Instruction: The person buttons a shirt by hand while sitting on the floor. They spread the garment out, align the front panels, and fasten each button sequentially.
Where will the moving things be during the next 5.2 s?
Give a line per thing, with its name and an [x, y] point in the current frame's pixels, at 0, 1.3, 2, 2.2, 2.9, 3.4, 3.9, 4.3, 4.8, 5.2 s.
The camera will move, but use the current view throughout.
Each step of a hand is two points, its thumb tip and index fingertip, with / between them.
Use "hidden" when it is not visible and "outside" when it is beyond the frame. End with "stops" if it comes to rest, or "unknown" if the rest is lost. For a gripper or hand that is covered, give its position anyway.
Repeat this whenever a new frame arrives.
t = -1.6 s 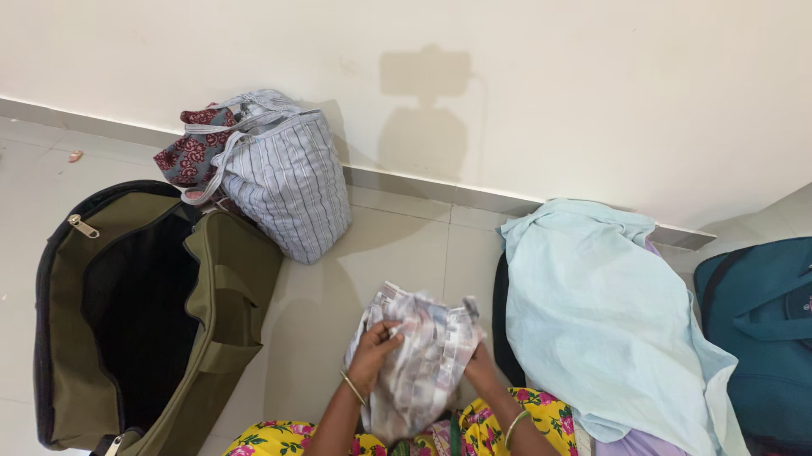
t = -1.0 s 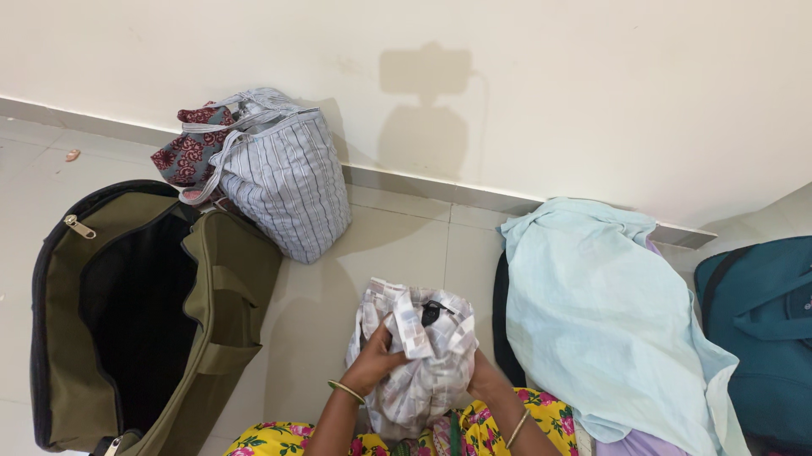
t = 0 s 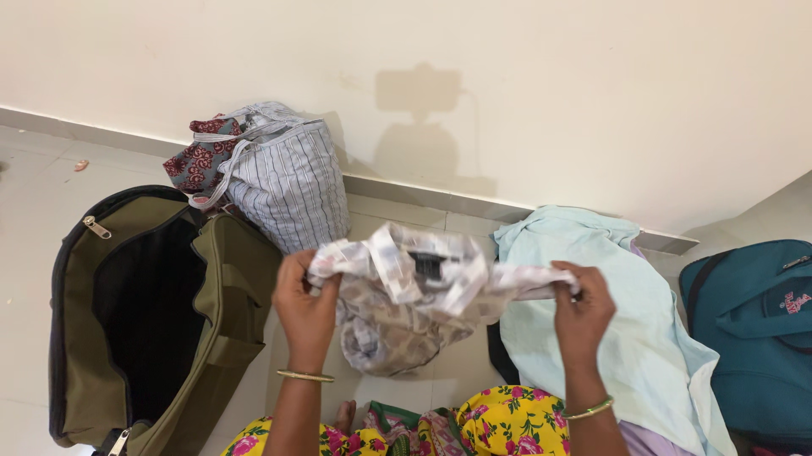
patterned button-up shirt: [412, 304] [415, 275] [404, 308] [405, 311] [405, 306] [405, 304] [406, 298] [405, 307] stops
left hand: [337, 268]/[321, 257] [350, 188]/[349, 136] [402, 357]/[400, 342] [402, 380]/[393, 355] [358, 345]/[355, 316] [407, 386]/[408, 362] [388, 348]/[391, 341] [391, 354]/[385, 355] [379, 378]/[388, 330] [377, 352]/[382, 327]
right hand: [560, 278]/[558, 268] [499, 194]/[536, 146] [436, 382]/[431, 346] [439, 391]/[440, 351] [463, 365]/[462, 326] [449, 375]/[437, 354] [462, 355]/[457, 343] [475, 357]/[467, 353] [448, 379]/[440, 342] [445, 366]/[438, 346]

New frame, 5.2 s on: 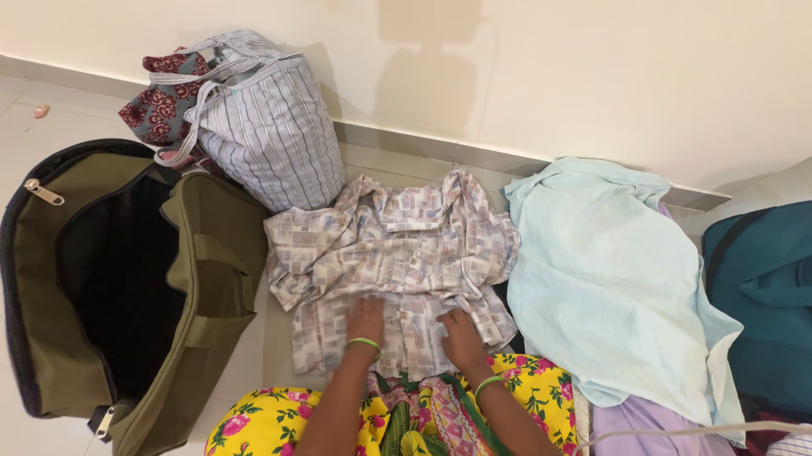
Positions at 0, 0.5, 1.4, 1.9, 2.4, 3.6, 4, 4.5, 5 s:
left hand: [374, 325]/[379, 300] [400, 345]/[395, 332] [402, 340]/[396, 330] [400, 336]/[395, 335] [402, 336]/[396, 330] [411, 345]/[405, 344] [412, 343]/[405, 342] [410, 349]/[404, 345] [407, 352]/[405, 347]
right hand: [446, 341]/[439, 320] [423, 368]/[414, 358] [417, 382]/[408, 368] [416, 384]/[408, 369] [419, 348]/[417, 340] [411, 351]/[414, 348] stops

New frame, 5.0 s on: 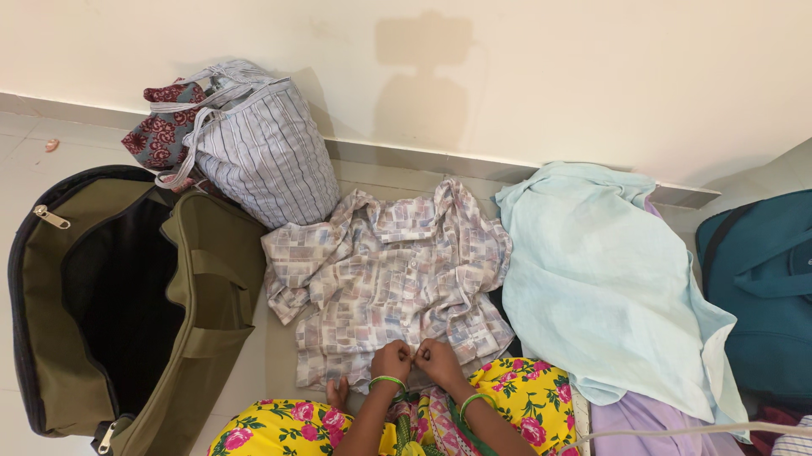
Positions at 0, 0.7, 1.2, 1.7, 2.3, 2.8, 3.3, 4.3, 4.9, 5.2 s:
left hand: [410, 358]/[407, 353] [408, 355]/[409, 350] [410, 348]/[403, 346] [410, 354]/[407, 350] [409, 357]/[411, 351] [408, 357]/[410, 351] [412, 354]/[413, 348] [403, 357]/[401, 341] [385, 346]/[375, 326] [373, 327]/[356, 318]
right hand: [418, 358]/[421, 356] [419, 356]/[421, 356] [414, 355]/[416, 351] [416, 359]/[419, 356] [417, 361]/[424, 357] [419, 361]/[422, 350] [418, 359]/[422, 350] [426, 353]/[424, 334] [470, 327]/[486, 314] [459, 343]/[477, 326]

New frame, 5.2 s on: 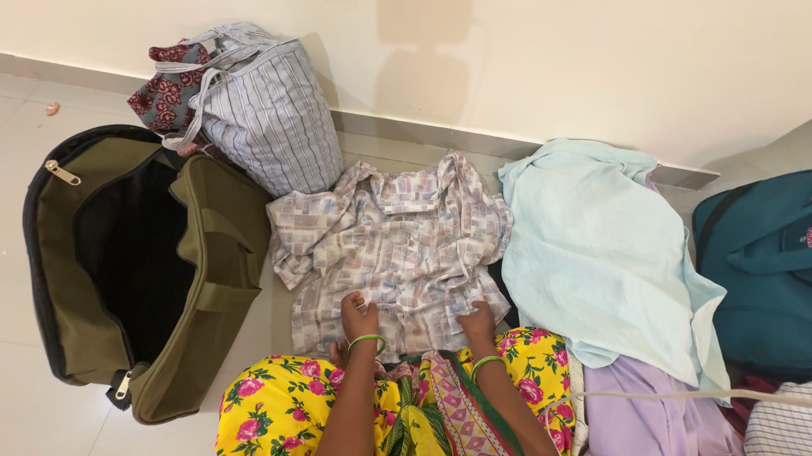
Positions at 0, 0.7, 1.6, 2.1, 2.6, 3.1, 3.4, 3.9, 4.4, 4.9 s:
left hand: [373, 301]/[357, 292] [382, 307]/[375, 294] [417, 320]/[420, 314] [421, 319]/[419, 315] [421, 317]/[418, 316] [419, 314]/[414, 315] [418, 314]/[414, 313] [403, 306]/[400, 305] [380, 298]/[376, 300] [378, 303]/[375, 298]
right hand: [456, 318]/[473, 302] [448, 314]/[449, 309] [431, 326]/[429, 311] [425, 325]/[428, 312] [429, 324]/[426, 314] [428, 323]/[423, 314] [427, 324]/[423, 315] [429, 329]/[421, 321] [449, 317]/[445, 311] [476, 304]/[479, 302]

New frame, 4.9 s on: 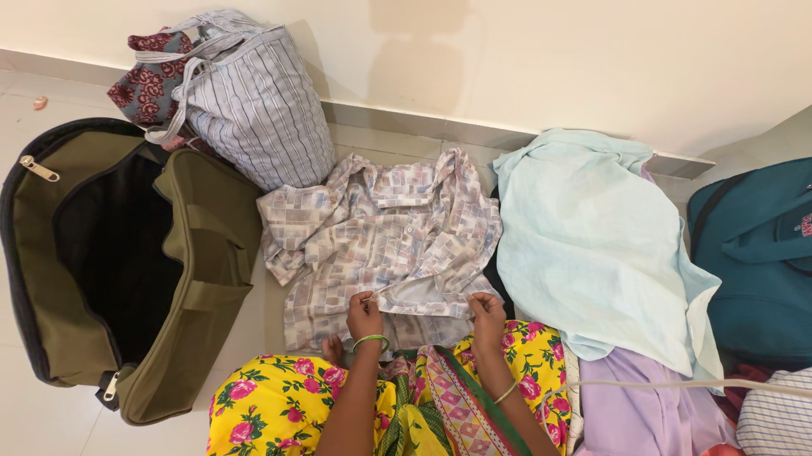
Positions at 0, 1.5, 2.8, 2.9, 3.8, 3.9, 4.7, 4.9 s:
left hand: [371, 299]/[368, 293] [288, 283]/[281, 280] [274, 250]/[267, 244] [261, 245]/[259, 238] [290, 281]/[291, 267] [290, 283]/[288, 270] [311, 282]/[303, 277] [283, 262]/[275, 258]

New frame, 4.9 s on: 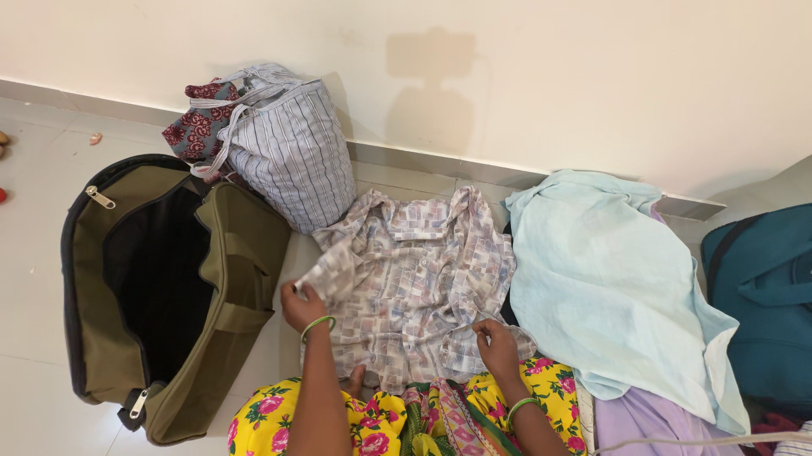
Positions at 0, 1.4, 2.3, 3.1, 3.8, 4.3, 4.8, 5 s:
left hand: [307, 285]/[299, 282] [397, 307]/[387, 303] [325, 272]/[319, 263] [336, 287]/[321, 276] [341, 289]/[326, 281] [342, 291]/[324, 283] [342, 288]/[330, 272] [337, 286]/[325, 271]
right hand: [480, 334]/[478, 328] [467, 329]/[466, 324] [461, 334]/[459, 329] [355, 295]/[354, 289] [345, 290]/[347, 283] stops

